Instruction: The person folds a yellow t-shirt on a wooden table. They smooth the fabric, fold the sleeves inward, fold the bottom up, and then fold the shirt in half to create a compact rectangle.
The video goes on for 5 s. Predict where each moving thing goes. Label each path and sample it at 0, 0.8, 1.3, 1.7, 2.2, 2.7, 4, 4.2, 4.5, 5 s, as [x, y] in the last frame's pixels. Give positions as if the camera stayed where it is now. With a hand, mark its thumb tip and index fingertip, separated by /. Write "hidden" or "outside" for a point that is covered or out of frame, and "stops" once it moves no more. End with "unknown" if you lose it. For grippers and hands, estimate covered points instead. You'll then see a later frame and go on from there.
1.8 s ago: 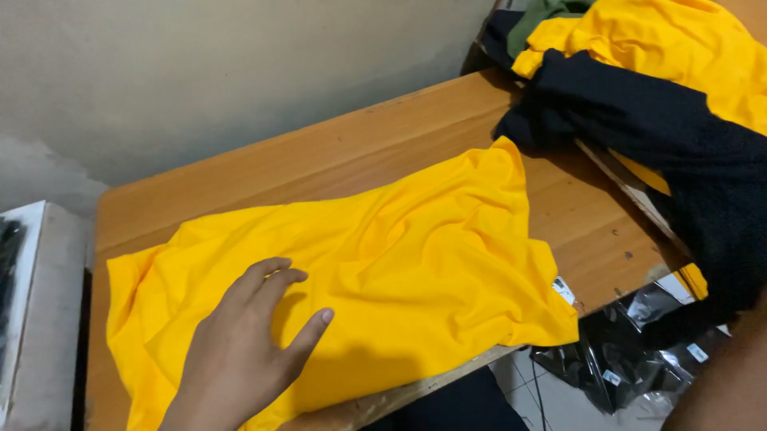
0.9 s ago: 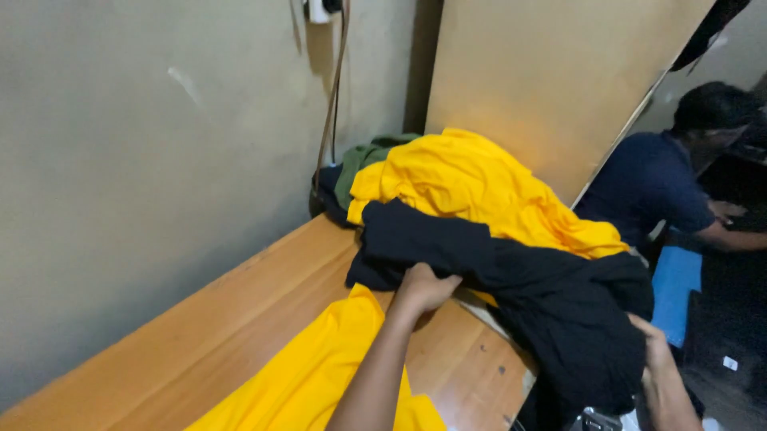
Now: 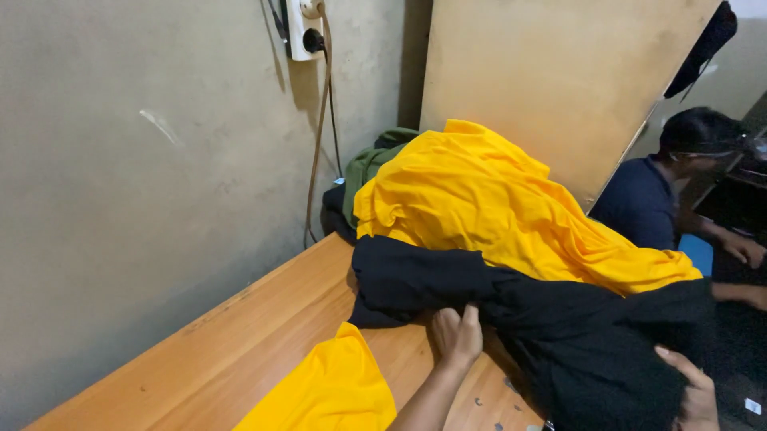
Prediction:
yellow t-shirt: [326, 393] [326, 393] outside outside outside outside outside outside outside outside
black garment: [539, 317] outside outside stops
left hand: [473, 302]/[471, 313] outside/[401, 385] outside outside outside outside outside outside outside outside

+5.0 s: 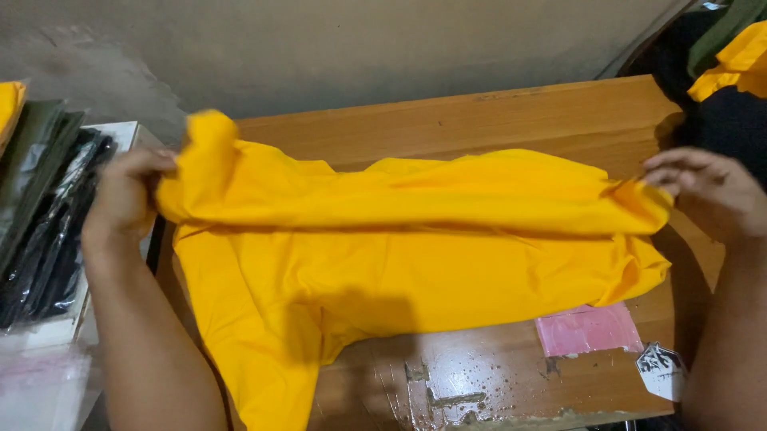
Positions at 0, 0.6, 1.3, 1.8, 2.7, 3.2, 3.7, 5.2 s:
yellow t-shirt: [413, 245] [411, 248] [410, 245] [429, 245] [438, 244] [454, 250] [456, 246] [430, 233]
left hand: [167, 169]/[149, 178] [327, 233]/[338, 212] [323, 221]/[323, 207] [305, 170]/[305, 158] [266, 210]/[253, 203] [257, 164]/[225, 160] [196, 166]/[201, 148] [147, 108]/[136, 104]
right hand: [677, 179]/[653, 166] [617, 201]/[630, 219] [638, 186]/[641, 187] [719, 139]/[724, 119] [745, 122]/[724, 116] unknown

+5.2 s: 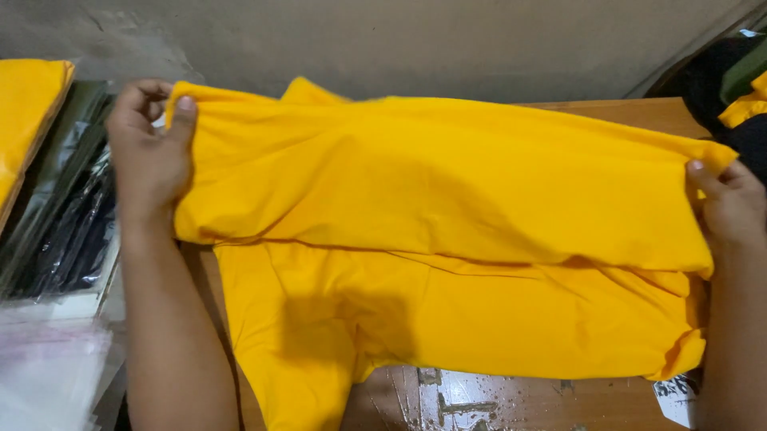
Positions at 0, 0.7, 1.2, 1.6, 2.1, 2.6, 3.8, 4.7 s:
yellow t-shirt: [449, 239] [448, 255] [441, 251] [438, 242] [434, 243] [436, 244] [430, 205] [437, 203]
left hand: [186, 97]/[176, 91] [228, 174]/[221, 148] [365, 194]/[368, 142] [368, 184]/[348, 136] [251, 163]/[225, 176] [234, 159]/[214, 152] [227, 163]/[214, 163] [180, 216]/[202, 198]
right hand: [689, 163]/[695, 159] [663, 139]/[666, 143] [600, 167]/[624, 133] [565, 178]/[578, 136] [574, 181]/[591, 137] [576, 183]/[591, 139] [630, 160]/[668, 142] [722, 212]/[703, 183]

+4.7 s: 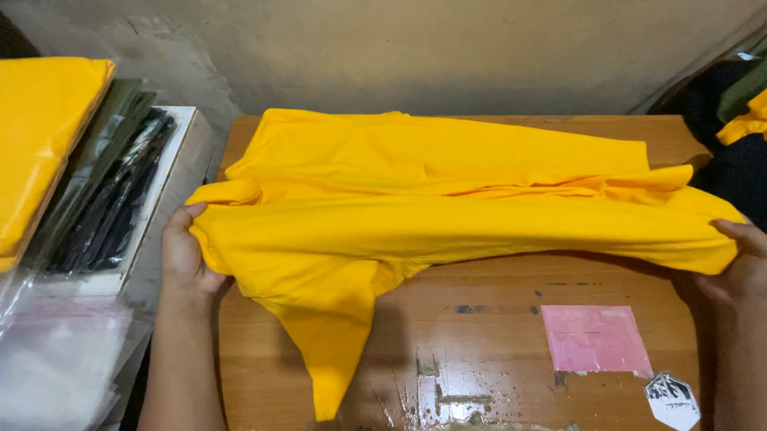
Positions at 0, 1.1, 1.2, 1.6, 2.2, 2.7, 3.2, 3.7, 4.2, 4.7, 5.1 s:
yellow t-shirt: [443, 204] [455, 241] [455, 238] [448, 237] [444, 231] [448, 225] [448, 233] [443, 232] [489, 220] [527, 215] [530, 209]
left hand: [205, 205]/[226, 190] [279, 153]/[237, 147] [275, 161]/[246, 160] [261, 175]/[248, 178] [388, 174]/[389, 157] [486, 158]/[484, 142] [471, 133]/[468, 115] [488, 134]/[503, 119] [581, 146]/[599, 129] [641, 130]/[631, 128] [640, 125]/[643, 120]
right hand: [714, 224]/[698, 196] [643, 196]/[652, 202] [645, 196]/[665, 194] [659, 169]/[658, 167] [556, 173]/[572, 160] [480, 276]/[455, 241] [490, 297]/[477, 262] [620, 203]/[635, 196] [637, 213]/[639, 211] [636, 225]/[634, 217] [614, 278]/[616, 270]

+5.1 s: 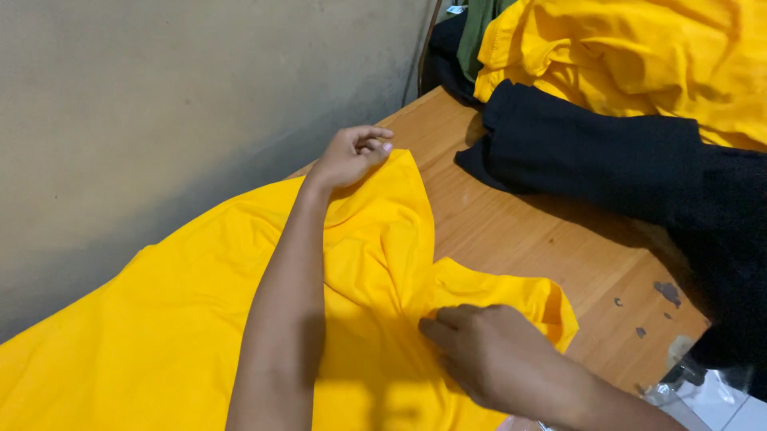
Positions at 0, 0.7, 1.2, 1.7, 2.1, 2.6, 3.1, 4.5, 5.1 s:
yellow t-shirt: [330, 323] [326, 326] [328, 320] [325, 314] [320, 314] [326, 319] [309, 358] [306, 380] [297, 369]
left hand: [391, 150]/[394, 139] [386, 147]/[394, 136] [349, 121]/[360, 109] [299, 96]/[309, 84] [319, 91]/[318, 73] [171, 357]/[145, 335] outside [211, 253]/[209, 253] [314, 192]/[322, 184]
right hand: [443, 360]/[441, 346] [545, 289]/[551, 280] [622, 316]/[626, 319] [631, 361]/[631, 351] [666, 348]/[651, 339] [657, 366]/[657, 355] [666, 338]/[656, 342] [743, 377]/[725, 370] [656, 395]/[644, 382]

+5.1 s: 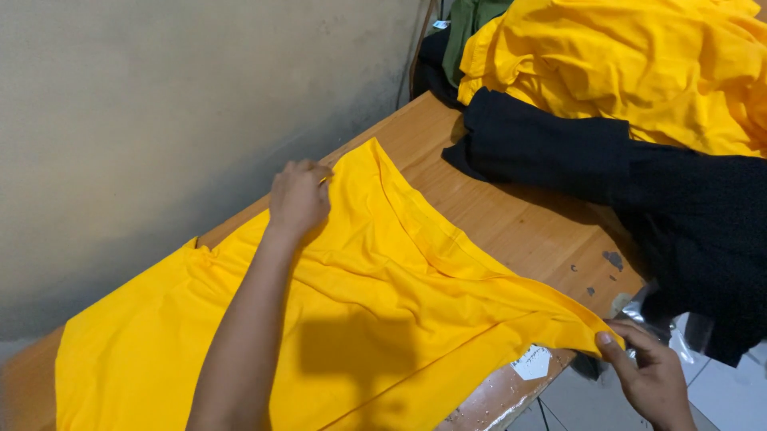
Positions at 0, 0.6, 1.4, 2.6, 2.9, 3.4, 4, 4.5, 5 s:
yellow t-shirt: [318, 323] [337, 299] [344, 293] [298, 334] [288, 339] [294, 336] [298, 330] [299, 323] [286, 358]
left hand: [326, 182]/[332, 175] [337, 117]/[340, 119] [362, 112]/[360, 110] [108, 333]/[82, 325] [75, 350]/[56, 340] [13, 356]/[4, 367] [43, 420]/[40, 430] [33, 427]/[27, 430] outside
right hand: [599, 334]/[593, 327] [632, 336]/[619, 348] [617, 326]/[607, 335] [326, 191]/[346, 150] [331, 176]/[357, 149] [345, 152]/[357, 127] [353, 148]/[369, 121] [355, 143]/[369, 119] [333, 202]/[333, 187]

